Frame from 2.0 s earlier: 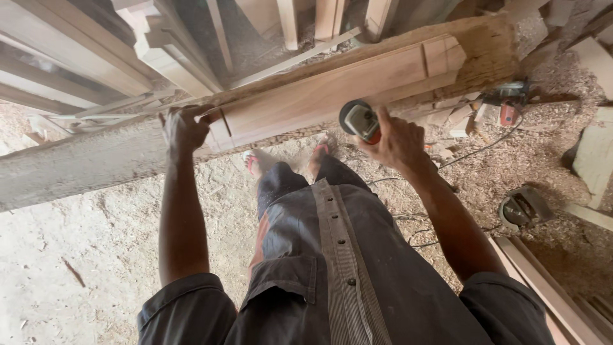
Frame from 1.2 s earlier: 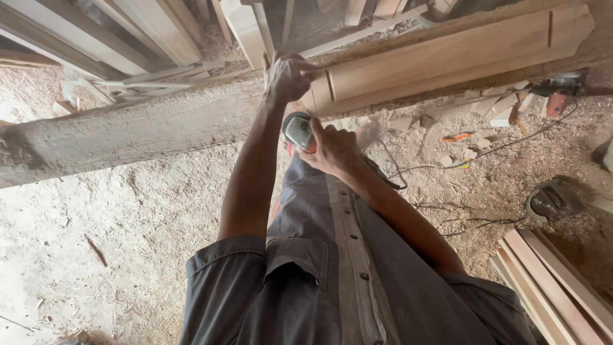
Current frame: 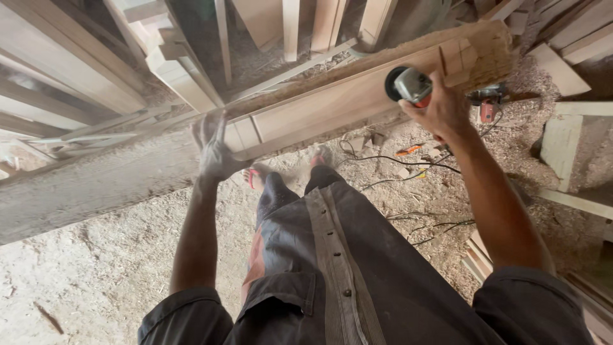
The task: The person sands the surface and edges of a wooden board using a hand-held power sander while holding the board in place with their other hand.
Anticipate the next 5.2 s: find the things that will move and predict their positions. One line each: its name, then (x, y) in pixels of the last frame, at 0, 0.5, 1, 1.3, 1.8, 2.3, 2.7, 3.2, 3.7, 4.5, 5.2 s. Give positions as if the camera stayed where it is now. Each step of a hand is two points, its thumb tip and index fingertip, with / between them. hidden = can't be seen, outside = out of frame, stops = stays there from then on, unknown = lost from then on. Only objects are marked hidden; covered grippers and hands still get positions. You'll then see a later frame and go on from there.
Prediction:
hand-held power sander with red body: (413, 87) (464, 68) (295, 121) (244, 132) (305, 103) (413, 72) (469, 59) (384, 86) (256, 122) (443, 177) (466, 184)
grooved wooden board with shaped ends: (345, 103) (355, 98) (351, 90) (340, 94) (351, 95) (343, 104) (346, 106) (346, 101) (354, 91) (362, 90) (333, 91)
left hand: (255, 165)/(222, 112) (254, 163)/(220, 112) (255, 158)/(218, 109) (249, 157)/(225, 112) (256, 160)/(225, 115) (255, 169)/(219, 119) (254, 167)/(221, 121) (254, 165)/(215, 118) (252, 160)/(210, 116) (341, 132)/(332, 86) (260, 131)/(257, 102)
right hand: (404, 106)/(431, 79) (448, 89)/(480, 64) (297, 137)/(309, 108) (252, 149)/(257, 116) (308, 123)/(322, 90) (405, 93)/(434, 65) (456, 78)/(497, 40) (379, 106)/(404, 79) (268, 139)/(268, 108) (425, 179)/(449, 179) (451, 186)/(473, 187)

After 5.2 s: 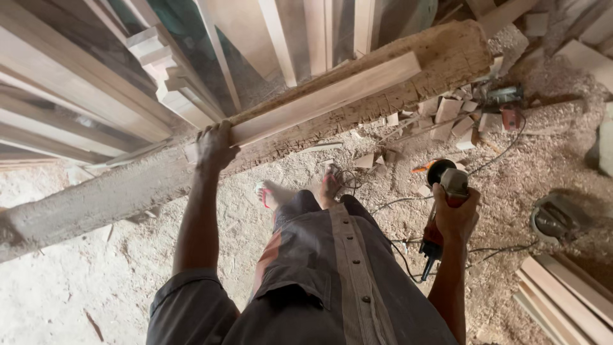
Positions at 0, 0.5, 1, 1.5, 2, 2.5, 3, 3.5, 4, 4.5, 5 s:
hand-held power sander with red body: (452, 185) (323, 116) (269, 118) (200, 143) (235, 128) (322, 98) (403, 65) (378, 71) (259, 114) (184, 153) (374, 154)
grooved wooden board with shaped ends: (308, 106) (275, 115) (270, 112) (249, 106) (266, 106) (275, 108) (296, 103) (283, 105) (264, 104) (278, 94) (297, 123)
left hand: (244, 148)/(239, 122) (214, 166)/(189, 132) (222, 164)/(201, 143) (216, 158)/(198, 140) (217, 156)/(199, 146) (210, 162)/(191, 150) (214, 166)/(193, 154) (213, 165)/(191, 152) (211, 159)/(189, 141) (212, 154)/(195, 139) (240, 208)/(225, 189)
right hand: (435, 187)/(462, 188) (319, 137)/(338, 108) (272, 140)/(279, 106) (212, 161)/(210, 128) (245, 146)/(246, 112) (325, 119)/(340, 82) (400, 93)/(423, 52) (375, 98)/(398, 59) (276, 133)/(273, 99) (209, 166)/(194, 135) (356, 168)/(389, 160)

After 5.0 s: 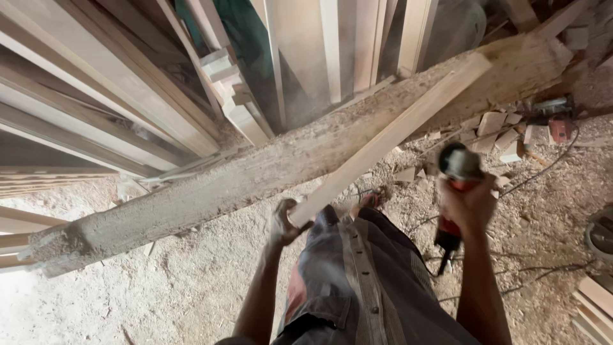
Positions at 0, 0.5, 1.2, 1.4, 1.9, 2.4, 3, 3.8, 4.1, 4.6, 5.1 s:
hand-held power sander with red body: (461, 169) (534, 190) (536, 209) (539, 217) (534, 227) (521, 250) (533, 233) (562, 229) (568, 220) (534, 164) (381, 119)
grooved wooden board with shaped ends: (393, 136) (358, 144) (296, 99) (289, 81) (304, 69) stops
pinkish grooved wooden board with shaped ends: (370, 43) (370, 43) (370, 43) (370, 43) (370, 43) (372, 17) (369, 65) (395, 24) (369, 127) (359, 119) (366, 119)
left hand: (312, 219)/(297, 200) (343, 236)/(336, 215) (300, 89)/(282, 95) (286, 60)/(279, 73) (374, 30)/(370, 17) (360, 20)/outside (358, 76)/(360, 53) (379, 54)/(367, 13) (388, 129)/(389, 102) (281, 171)/(256, 143) (286, 163)/(267, 149)
right hand: (441, 182)/(477, 174) (508, 194)/(546, 200) (510, 208)/(547, 221) (513, 212)/(553, 232) (508, 215)/(521, 239) (503, 227)/(523, 253) (509, 224)/(534, 251) (536, 224)/(576, 241) (544, 221)/(580, 231) (517, 171)/(546, 170) (373, 134)/(396, 116)

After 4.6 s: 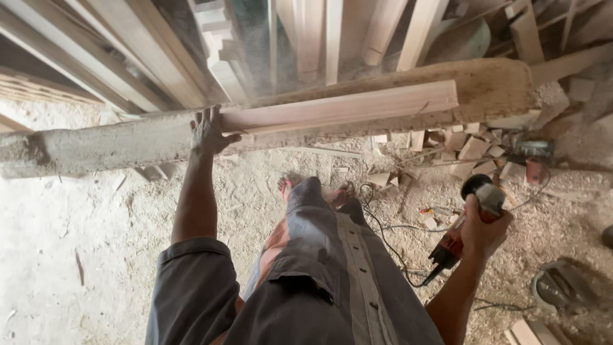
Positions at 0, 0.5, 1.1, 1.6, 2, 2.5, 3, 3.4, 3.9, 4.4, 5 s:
hand-held power sander with red body: (487, 198) (344, 110) (238, 114) (297, 105) (380, 98) (446, 89) (322, 96) (258, 104) (273, 102) (465, 198) (483, 225)
pinkish grooved wooden board with shaped ends: (335, 110) (335, 109) (336, 101) (332, 104) (326, 110) (334, 106) (322, 102) (323, 95) (328, 92) (340, 103) (339, 102)
left hand: (243, 141)/(225, 105) (249, 134)/(235, 115) (252, 132)/(242, 111) (246, 130)/(234, 113) (243, 133)/(226, 116) (245, 133)/(227, 112) (246, 129)/(229, 112) (248, 129)/(232, 110) (250, 126)/(235, 109) (260, 122)/(248, 100) (340, 135)/(341, 81)
right hand: (468, 200)/(497, 208) (331, 124)/(359, 112) (237, 132)/(252, 104) (297, 125)/(312, 96) (375, 120)/(400, 91) (430, 111)/(466, 80) (333, 117)/(341, 82) (276, 122)/(274, 87) (290, 120)/(292, 91) (440, 200)/(474, 207) (472, 222)/(489, 235)

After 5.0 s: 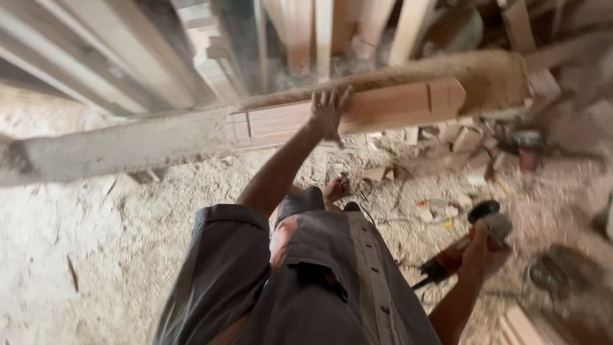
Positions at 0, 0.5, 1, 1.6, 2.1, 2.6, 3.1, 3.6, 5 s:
hand-held power sander with red body: (492, 228) (452, 180) (285, 158) (251, 159) (378, 134) (386, 135) (273, 160) (227, 166) (263, 128)
pinkish grooved wooden board with shaped ends: (347, 112) (321, 129) (320, 108) (314, 107) (297, 113) (310, 115) (320, 109) (332, 107) (316, 106)
left hand: (348, 145)/(347, 90) (280, 149)/(269, 119) (232, 121)/(233, 119) (228, 124)/(231, 122) (207, 127)/(215, 124) (209, 132)/(215, 131) (222, 130)/(224, 126) (214, 119)/(218, 116) (221, 159)/(206, 119)
right hand: (482, 226)/(498, 237) (432, 183)/(456, 180) (283, 170)/(298, 151) (250, 173)/(261, 147) (373, 149)/(397, 130) (382, 151)/(405, 130) (280, 177)/(289, 148) (232, 181)/(241, 156) (274, 146)/(280, 118)

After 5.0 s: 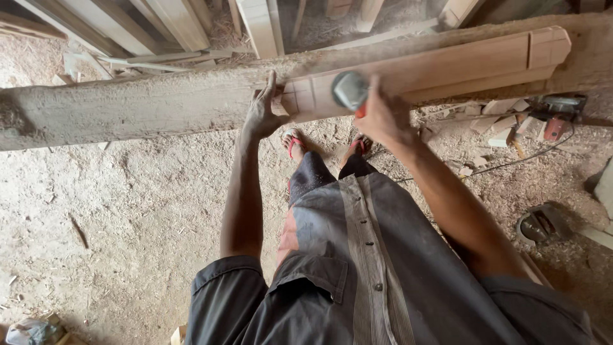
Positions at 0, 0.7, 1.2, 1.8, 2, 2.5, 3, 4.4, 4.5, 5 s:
hand-held power sander with red body: (351, 93) (406, 77) (516, 61) (534, 58) (445, 61) (393, 85) (536, 67) (539, 198) (543, 218) (526, 227)
pinkish grooved wooden board with shaped ends: (426, 73) (434, 78) (434, 81) (444, 77) (449, 70) (451, 70) (459, 64) (455, 79) (452, 84) (487, 77)
left hand: (284, 122)/(269, 72) (305, 92)/(290, 77) (305, 92)/(283, 81) (311, 85)/(289, 76) (304, 83)/(292, 72) (297, 83)/(291, 70) (329, 103)/(296, 71) (424, 122)/(453, 65) (443, 117)/(473, 59) (392, 101)/(398, 70)
right hand: (362, 116)/(376, 83) (408, 107)/(442, 63) (504, 97)/(557, 56) (522, 88)/(570, 53) (451, 89)/(476, 60) (406, 105)/(419, 79) (523, 99)/(573, 67) (512, 209)/(554, 214) (516, 228)/(569, 237) (504, 233)/(541, 243)

